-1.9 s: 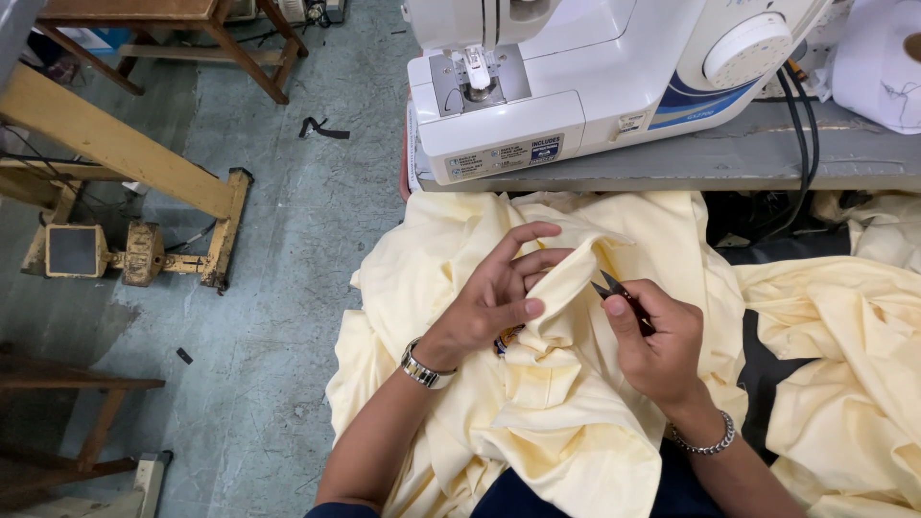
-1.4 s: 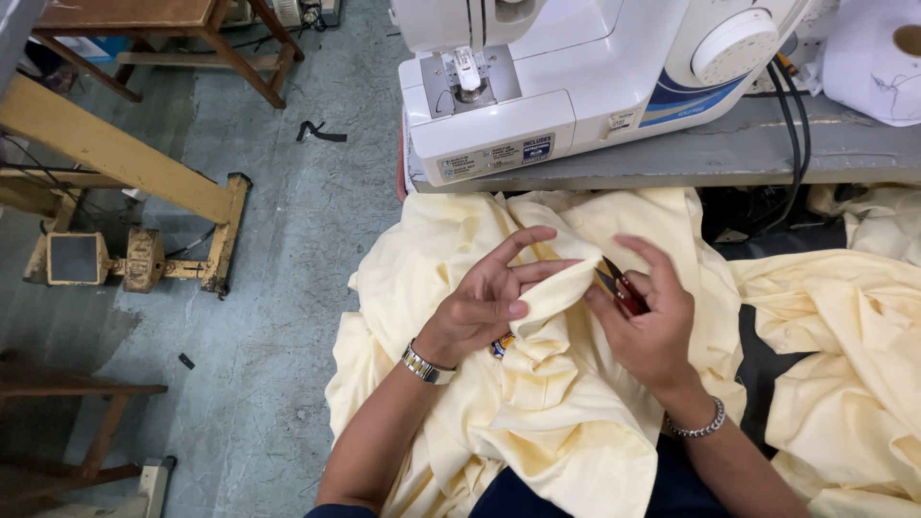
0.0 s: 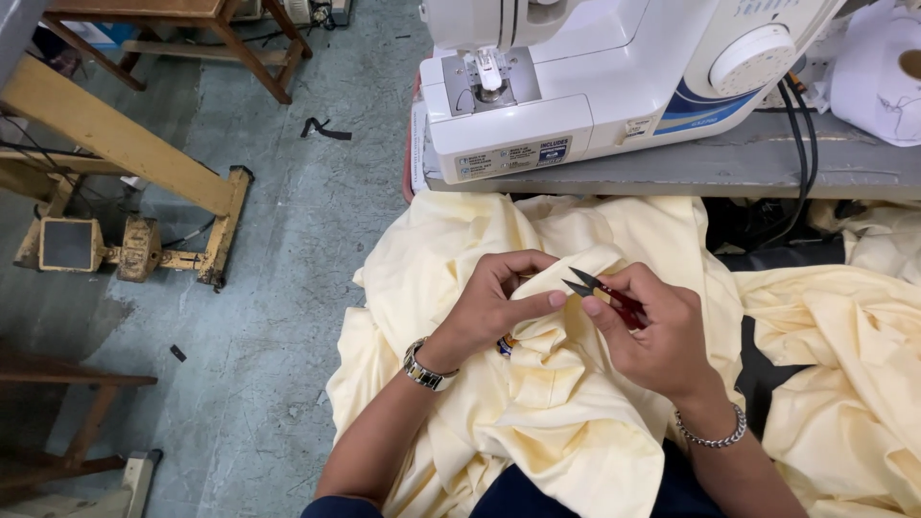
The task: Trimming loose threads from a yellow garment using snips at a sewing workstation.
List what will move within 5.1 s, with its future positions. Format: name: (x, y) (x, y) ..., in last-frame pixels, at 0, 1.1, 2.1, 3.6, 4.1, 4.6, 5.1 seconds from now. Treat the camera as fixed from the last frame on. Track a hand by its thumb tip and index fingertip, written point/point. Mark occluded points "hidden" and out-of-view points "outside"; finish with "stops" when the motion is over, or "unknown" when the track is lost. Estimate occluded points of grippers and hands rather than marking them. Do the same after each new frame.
red-handled thread snips: (607, 298) (608, 302) (609, 299) (604, 387) (730, 344) (886, 291) (629, 331)
yellow shirt with embroidered logo: (540, 367) (537, 367) (538, 367) (445, 327) (568, 344) (576, 330) (553, 335)
left hand: (568, 298)/(575, 273) (568, 299)/(569, 278) (569, 301)/(568, 282) (160, 313)/(182, 313) (174, 308)/(224, 332) (510, 307)/(498, 293) (506, 365)/(506, 355)
right hand: (587, 299)/(602, 291) (591, 304)/(606, 297) (593, 298)/(606, 295) (585, 450)/(581, 398) (890, 339)/(892, 325) (800, 270)/(813, 274) (588, 344)/(598, 323)

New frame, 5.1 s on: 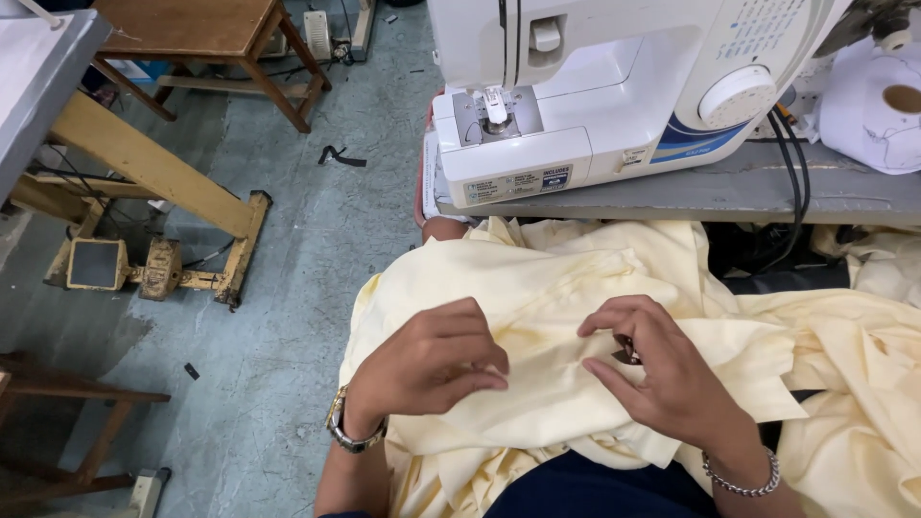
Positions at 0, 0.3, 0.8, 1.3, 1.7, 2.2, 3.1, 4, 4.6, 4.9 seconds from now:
red-handled thread snips: (627, 350) (640, 369) (642, 356) (644, 366) (622, 361) (630, 356) outside outside outside outside
yellow shirt with embroidered logo: (554, 353) (563, 354) (575, 350) (565, 351) (576, 339) (620, 319) (567, 314) (583, 314) (606, 313) (606, 313)
left hand: (509, 379)/(509, 370) (542, 381)/(541, 352) (553, 389)/(533, 377) (518, 299)/(515, 309) (532, 319)/(524, 323) (475, 290)/(476, 299) (498, 251)/(495, 261) unknown
right hand: (589, 363)/(598, 342) (609, 351)/(638, 368) (613, 345)/(637, 355) (616, 339)/(641, 362) (626, 346)/(623, 348) (649, 350)/(655, 348) outside outside outside outside

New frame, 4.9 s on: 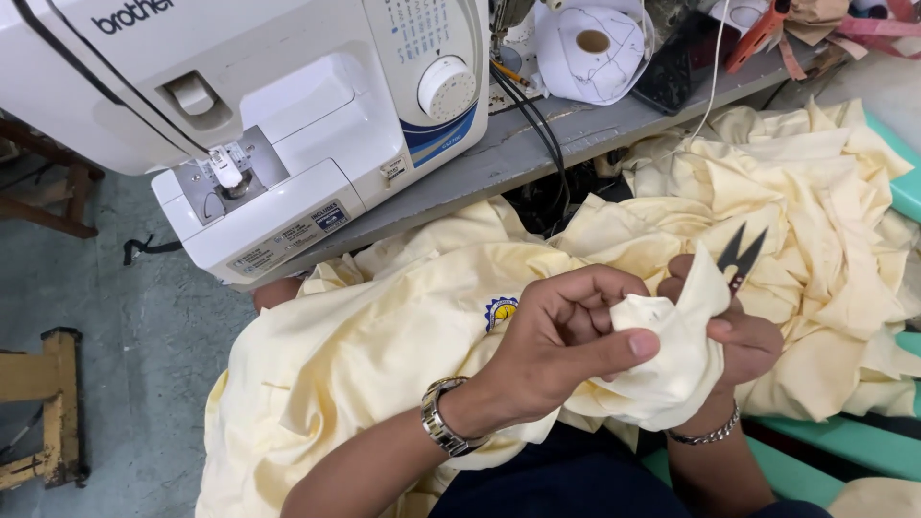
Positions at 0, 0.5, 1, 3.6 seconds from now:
red-handled thread snips: (737, 270) (708, 296) hidden hidden
yellow shirt with embroidered logo: (381, 353) (381, 353) hidden (465, 378)
yellow garment with pointed collar: (665, 331) (647, 224) (705, 259) hidden
left hand: (652, 345)/(656, 309) (559, 175)/(542, 111) (522, 265)/(540, 111) (462, 248)/(448, 232)
right hand: (724, 334)/(680, 266) (650, 303)/(722, 298) (809, 382)/(776, 280) (743, 157)/(772, 169)

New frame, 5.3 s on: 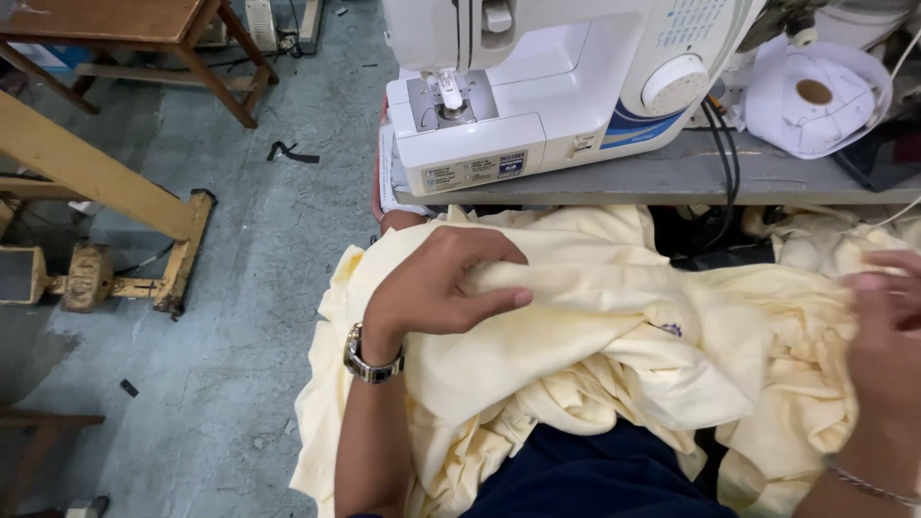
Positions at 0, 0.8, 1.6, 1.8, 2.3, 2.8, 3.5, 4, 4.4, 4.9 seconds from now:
red-handled thread snips: hidden (608, 353) (638, 351) (619, 371) (649, 340) (649, 324) (617, 366) (569, 383) (610, 303) (664, 286)
yellow shirt with embroidered logo: (554, 324) (526, 341) (528, 345) (526, 348) (512, 355) (521, 356) (515, 360) (514, 349) (523, 341) (528, 336)
left hand: (526, 294)/(518, 275) (526, 337)/(532, 315) (560, 303)/(547, 321) (533, 277)/(527, 293) (527, 324)/(559, 338) (537, 338)/(547, 352) (565, 316)/(558, 260) (548, 247)/(556, 230) (534, 256)/(539, 264) (531, 219)/(532, 257)

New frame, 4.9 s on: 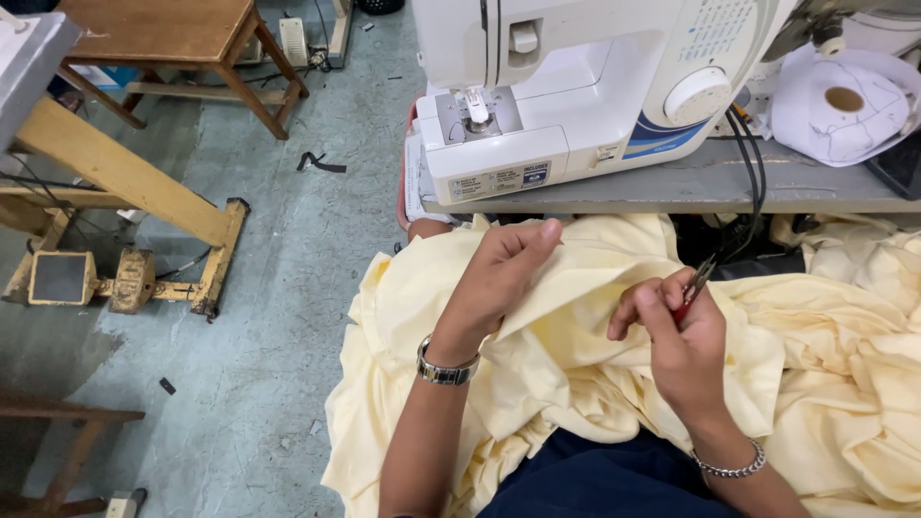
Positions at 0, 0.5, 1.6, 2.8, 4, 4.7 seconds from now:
red-handled thread snips: (691, 292) (701, 259) (637, 302) (636, 305) (637, 306) (654, 305)
left hand: (558, 225)/(559, 262) (587, 263)/(576, 258) (611, 288)/(583, 282) (601, 293)/(570, 290) (611, 300)/(568, 292) (604, 267)/(597, 288)
right hand: (646, 288)/(672, 304) (674, 260)/(687, 274) (622, 303)/(619, 301) (618, 306)/(624, 301) (623, 304)/(626, 308) (641, 297)/(639, 300)

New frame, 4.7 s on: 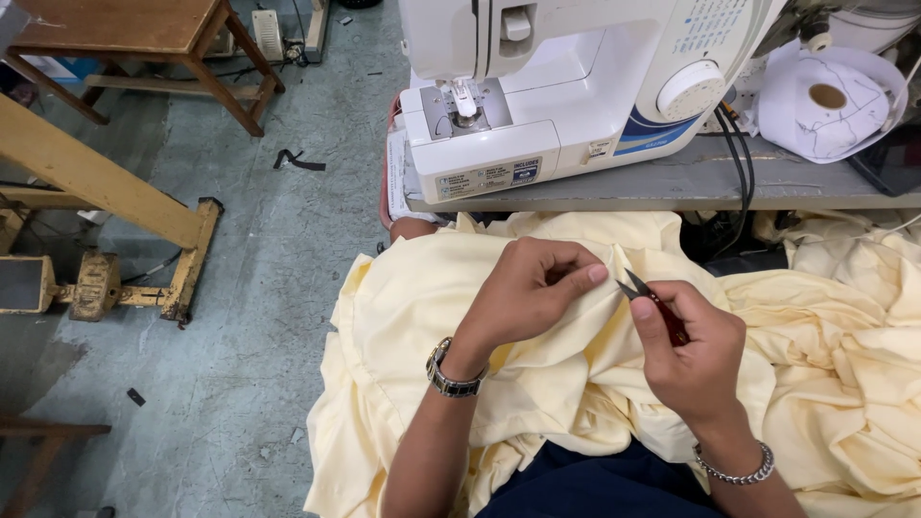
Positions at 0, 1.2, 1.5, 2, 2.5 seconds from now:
red-handled thread snips: (655, 307) (631, 306) (621, 325) (655, 291) (668, 322)
left hand: (604, 268)/(596, 290) (598, 337)/(588, 285) (558, 274)/(557, 291) (604, 265)/(590, 287) (583, 242)/(576, 263)
right hand: (642, 299)/(638, 302) (602, 291)/(601, 328) (595, 303)/(625, 346) (616, 282)/(644, 330) (633, 302)/(629, 300)

